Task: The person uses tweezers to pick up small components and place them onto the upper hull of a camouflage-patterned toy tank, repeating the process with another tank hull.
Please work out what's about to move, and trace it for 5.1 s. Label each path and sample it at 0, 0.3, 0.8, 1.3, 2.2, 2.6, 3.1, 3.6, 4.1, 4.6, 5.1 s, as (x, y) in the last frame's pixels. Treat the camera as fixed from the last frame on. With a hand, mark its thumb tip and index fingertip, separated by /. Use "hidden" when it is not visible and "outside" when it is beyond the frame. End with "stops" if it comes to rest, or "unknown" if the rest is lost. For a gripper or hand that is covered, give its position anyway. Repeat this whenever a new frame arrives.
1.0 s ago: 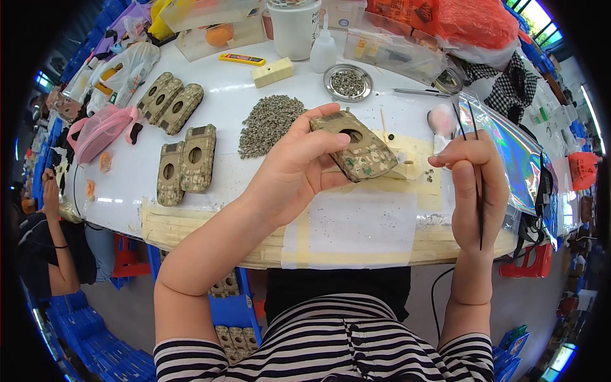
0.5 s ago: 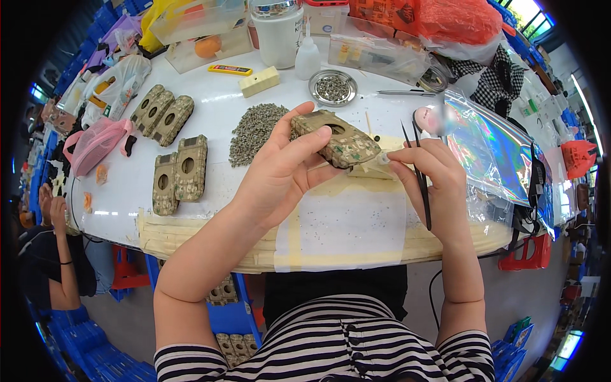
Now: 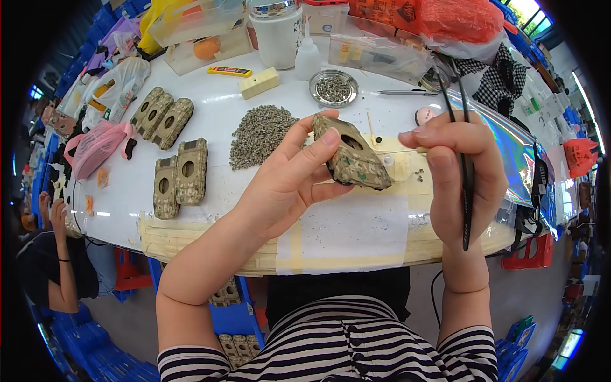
camouflage toy tank hull: (351, 153) (354, 158) (354, 159) (354, 159) (343, 147) (349, 154) (352, 160) (353, 160) (340, 145) (331, 139) (330, 137)
black tweezers: (464, 158) (443, 159) (440, 160) (441, 159) (423, 167) (462, 173) (435, 167) (437, 167) (429, 174) (431, 231) (402, 266)
small wooden glue applicator stick: (418, 149) (402, 151) (397, 151) (400, 150) (395, 153) (419, 157) (392, 156) (394, 155) (398, 158) stops
left hand: (330, 129)/(336, 116) (336, 133)/(342, 122) (336, 134)/(340, 123) (338, 135)/(342, 122) (318, 126)/(334, 125) (318, 131)/(346, 127) (326, 133)/(350, 132) (326, 133)/(351, 130) (305, 122)/(338, 121) (296, 119)/(327, 120) (295, 117)/(324, 119)
right hand: (422, 146)/(428, 138) (414, 141)/(408, 141) (406, 144)/(403, 142) (410, 140)/(404, 141) (403, 152)/(412, 149) (423, 154)/(428, 147) (398, 150)/(399, 150) (404, 148)/(403, 147) (407, 158)/(416, 156) (412, 222)/(425, 196) (386, 249)/(390, 237)

